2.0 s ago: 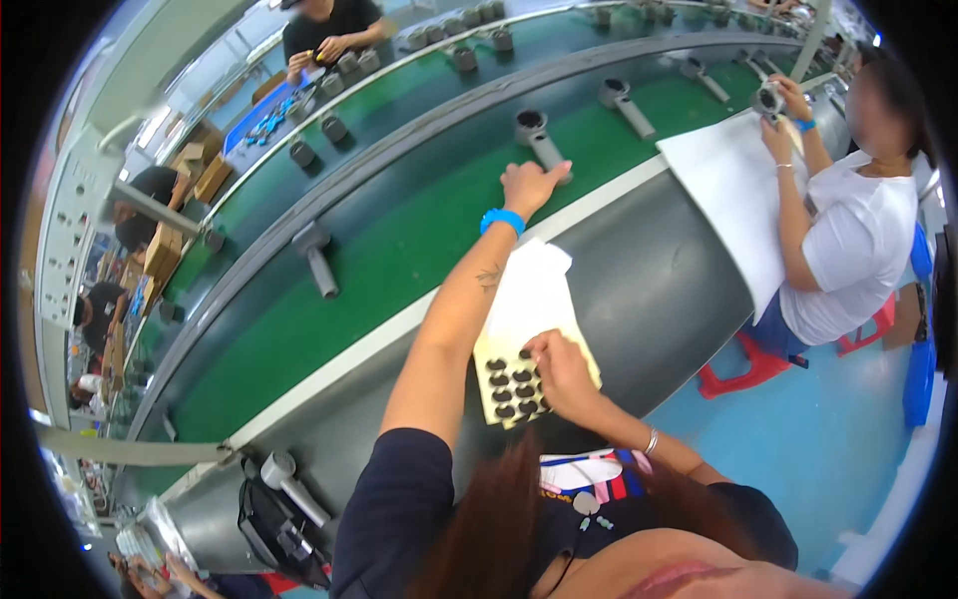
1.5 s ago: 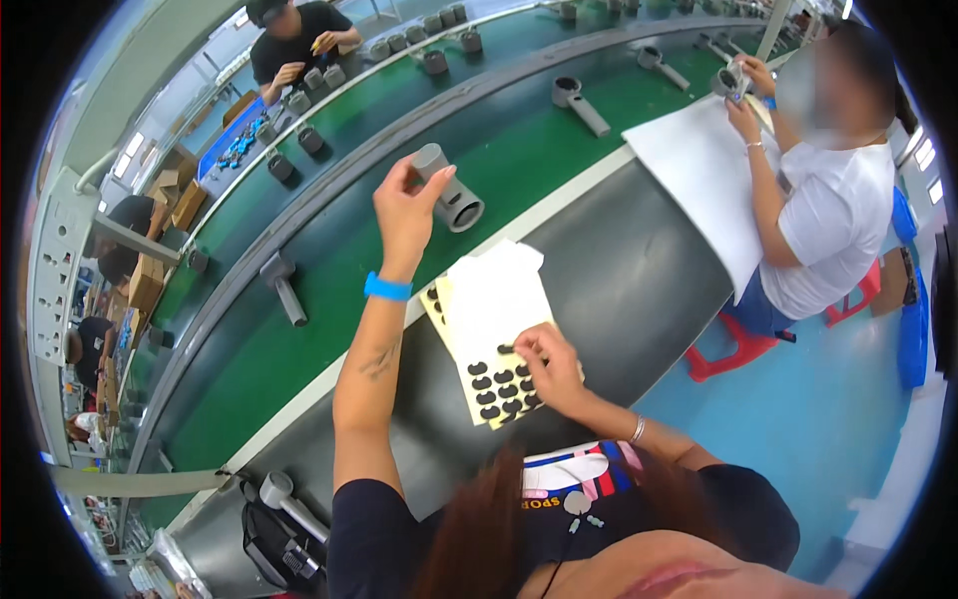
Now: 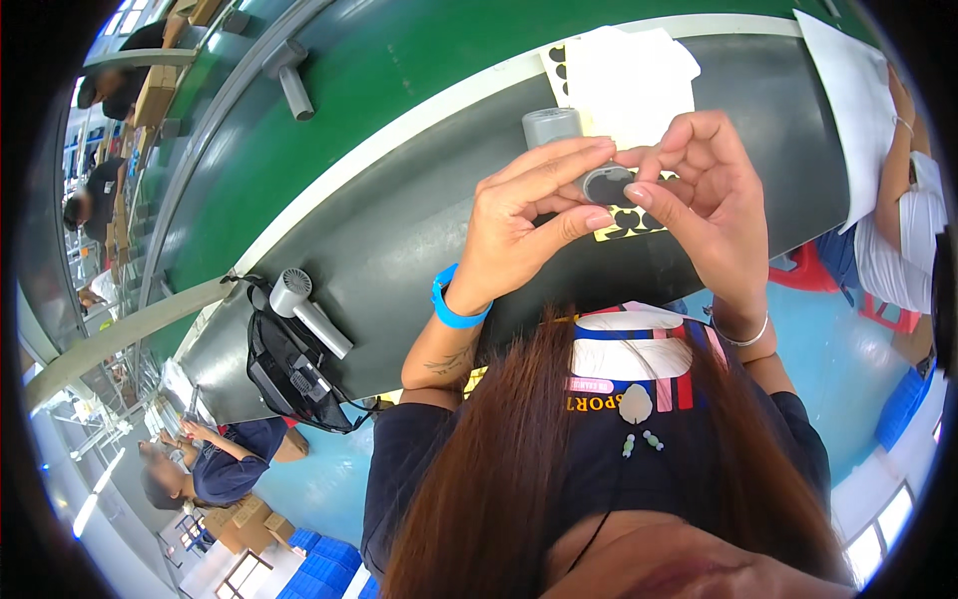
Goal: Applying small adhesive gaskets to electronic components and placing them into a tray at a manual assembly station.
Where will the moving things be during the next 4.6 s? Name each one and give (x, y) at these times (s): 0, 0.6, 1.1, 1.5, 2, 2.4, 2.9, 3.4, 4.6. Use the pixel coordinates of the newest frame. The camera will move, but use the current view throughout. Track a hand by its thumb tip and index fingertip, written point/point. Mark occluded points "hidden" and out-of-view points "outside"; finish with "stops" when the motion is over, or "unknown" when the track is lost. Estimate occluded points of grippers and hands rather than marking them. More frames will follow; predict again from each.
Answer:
gray hair dryer housing: (563, 141) (577, 140) (588, 139) (601, 143) (608, 150) (600, 154) (613, 138) (586, 137) (284, 43)
black oval adhesive gasket: (609, 186) (610, 188) (612, 189) (612, 190) (605, 202) (609, 201) (614, 198) (500, 197) hidden
left hand: (601, 216)/(606, 151) (602, 212)/(607, 153) (603, 211)/(608, 156) (607, 208)/(612, 158) (589, 190)/(604, 165) (591, 191)/(604, 167) (595, 192)/(603, 170) (533, 198)/(517, 167) outside
right hand: (635, 189)/(660, 147) (636, 191)/(659, 148) (635, 192)/(660, 151) (636, 195)/(660, 151) (628, 201)/(650, 151) (633, 199)/(660, 145) (630, 199)/(656, 148) (592, 189)/(595, 169) (677, 150)/(681, 147)

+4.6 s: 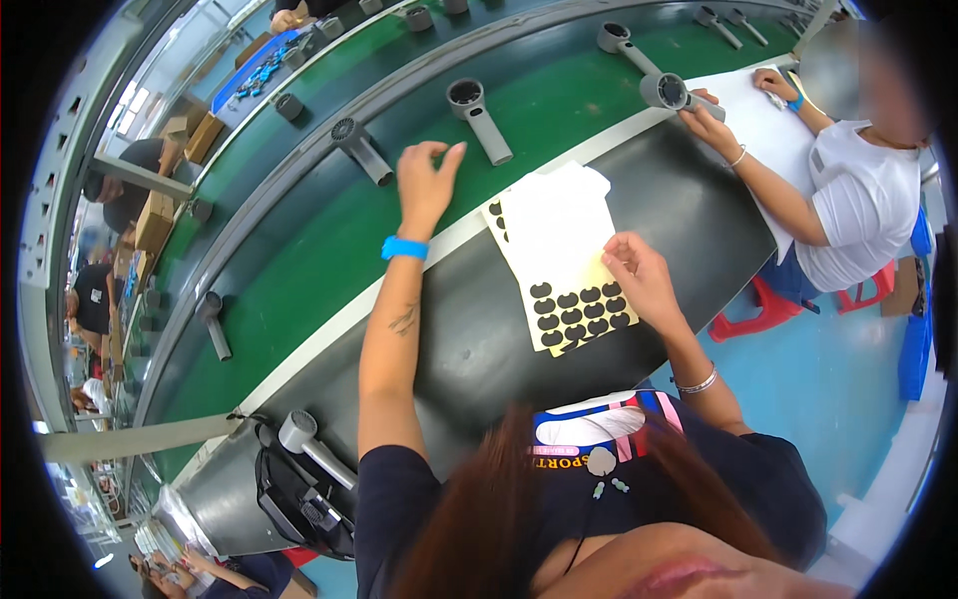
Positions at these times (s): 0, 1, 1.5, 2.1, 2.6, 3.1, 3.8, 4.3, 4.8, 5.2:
gray hair dryer housing: (477, 120) (520, 223) (524, 216) (528, 237) (527, 286) (517, 290) stops
black oval adhesive gasket: (540, 291) (539, 292) (541, 284) (564, 271) (579, 288) (560, 302) stops
left hand: (460, 149)/(440, 150) (521, 217)/(507, 183) (521, 216)/(508, 184) (518, 252)/(509, 214) (537, 291)/(531, 256) (552, 321)/(545, 280) (552, 326)/(548, 286) stops
right hand: (606, 258)/(609, 253) (544, 294)/(549, 279) (550, 283)/(554, 275) (576, 276)/(574, 268) (600, 285)/(603, 277) (582, 291)/(604, 249) stops

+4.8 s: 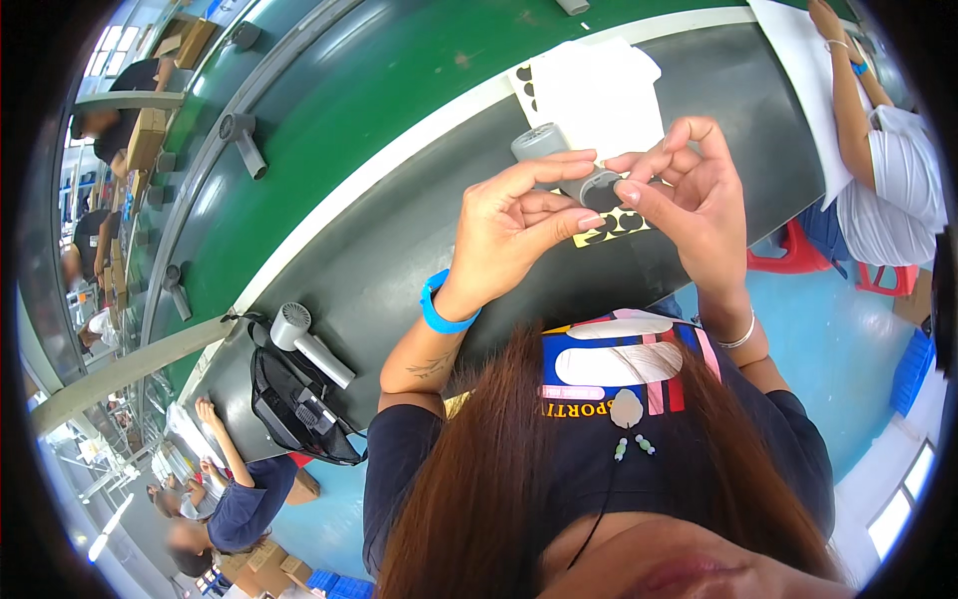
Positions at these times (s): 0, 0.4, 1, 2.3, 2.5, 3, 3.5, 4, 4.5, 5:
gray hair dryer housing: (552, 154) (556, 157) (560, 153) (547, 167) (487, 201) (300, 70) (251, 176) stops
gray hair dryer housing: (573, 4) (573, 4) (573, 4) (573, 4) (573, 4) (573, 4) (573, 4) (373, 52) (467, 70) (611, 137)
black oval adhesive gasket: (600, 195) (603, 195) (603, 195) (563, 179) (521, 175) hidden hidden hidden hidden hidden
left hand: (584, 217)/(585, 168) (585, 218)/(588, 170) (587, 218)/(590, 170) (551, 184)/(559, 148) (516, 173)/(531, 143) (389, 97)/(386, 82) (356, 104)/(360, 92) (420, 72)/(376, 74) (466, 82)/(438, 39) (618, 162)/(614, 114)
right hand: (627, 186)/(660, 139) (626, 188)/(662, 141) (625, 187)/(661, 142) (624, 180)/(644, 123) (598, 191)/(601, 153) (601, 160)/(598, 145) (621, 91)/(619, 77) (676, 122)/(677, 107) (660, 185)/(667, 177) (675, 186)/(675, 179)

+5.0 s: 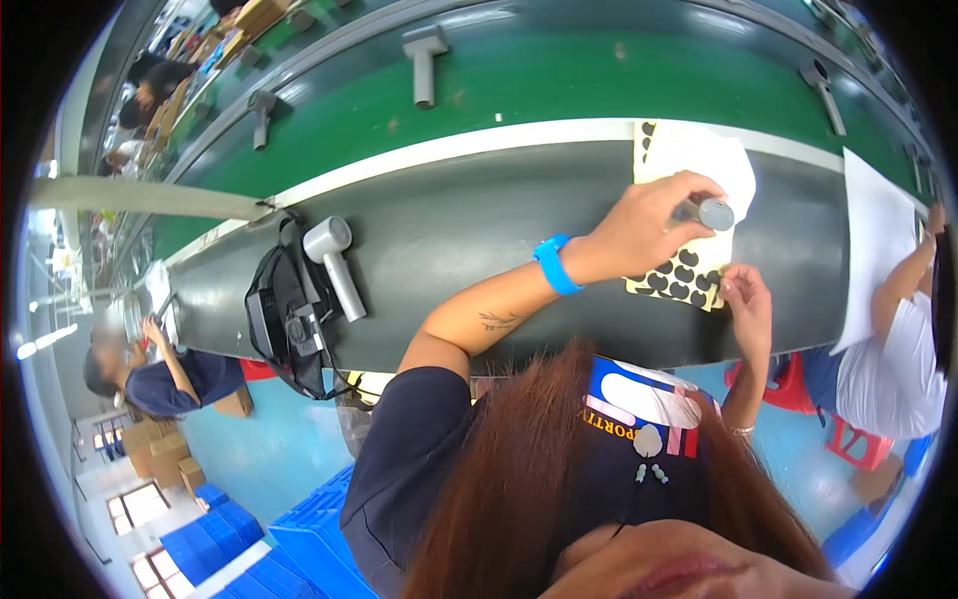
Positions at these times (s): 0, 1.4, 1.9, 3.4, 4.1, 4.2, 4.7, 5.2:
gray hair dryer housing: (704, 213) (739, 217) (742, 216) (758, 222) (754, 226) (754, 226) (754, 224) (762, 221)
black oval adhesive gasket: (716, 279) (736, 261) (735, 261) (741, 265) (729, 269) (729, 269) (728, 261) (719, 243)
left hand: (704, 234)/(720, 196) (700, 276)/(728, 234) (700, 273)/(727, 235) (710, 273)/(731, 243) (709, 275)/(729, 247) (709, 275)/(728, 247) (704, 268)/(724, 240) (698, 229)/(719, 220)
right hand: (724, 280)/(726, 275) (740, 269)/(764, 248) (739, 268)/(764, 250) (740, 272)/(768, 250) (743, 274)/(775, 247) (744, 272)/(777, 247) (740, 269)/(772, 235) (720, 241)/(721, 227)

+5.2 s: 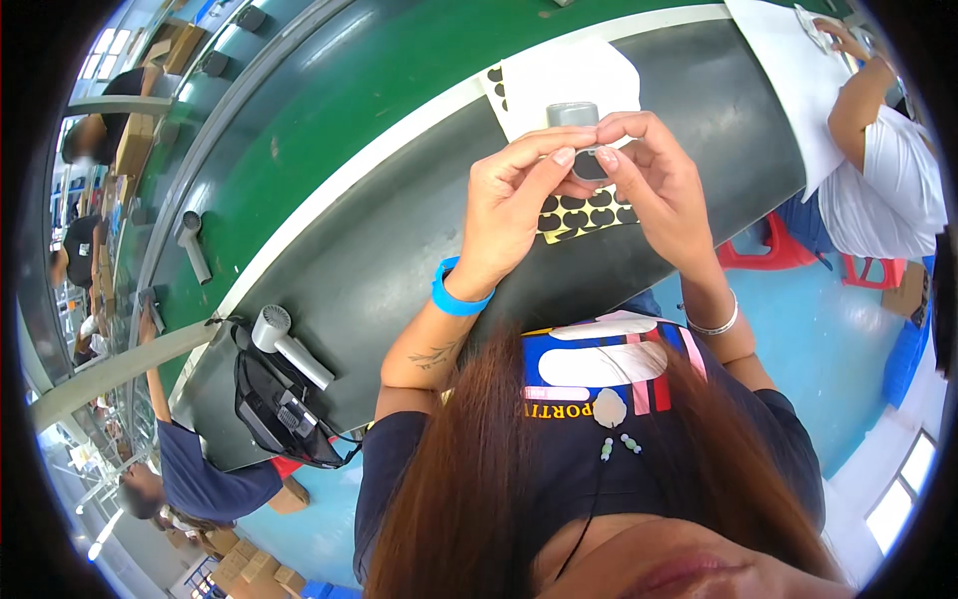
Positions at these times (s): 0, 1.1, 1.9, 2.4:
gray hair dryer housing: (578, 132) (366, 22) (307, 80) (307, 80)
gray hair dryer housing: hidden outside outside (420, 50)
left hand: (569, 158)/(589, 135) (409, 53)/(394, 42) (500, 14)/outside (417, 27)/(386, 5)
right hand: (602, 156)/(598, 139) (596, 168)/(590, 155) (642, 129)/(643, 102) (654, 174)/(654, 151)

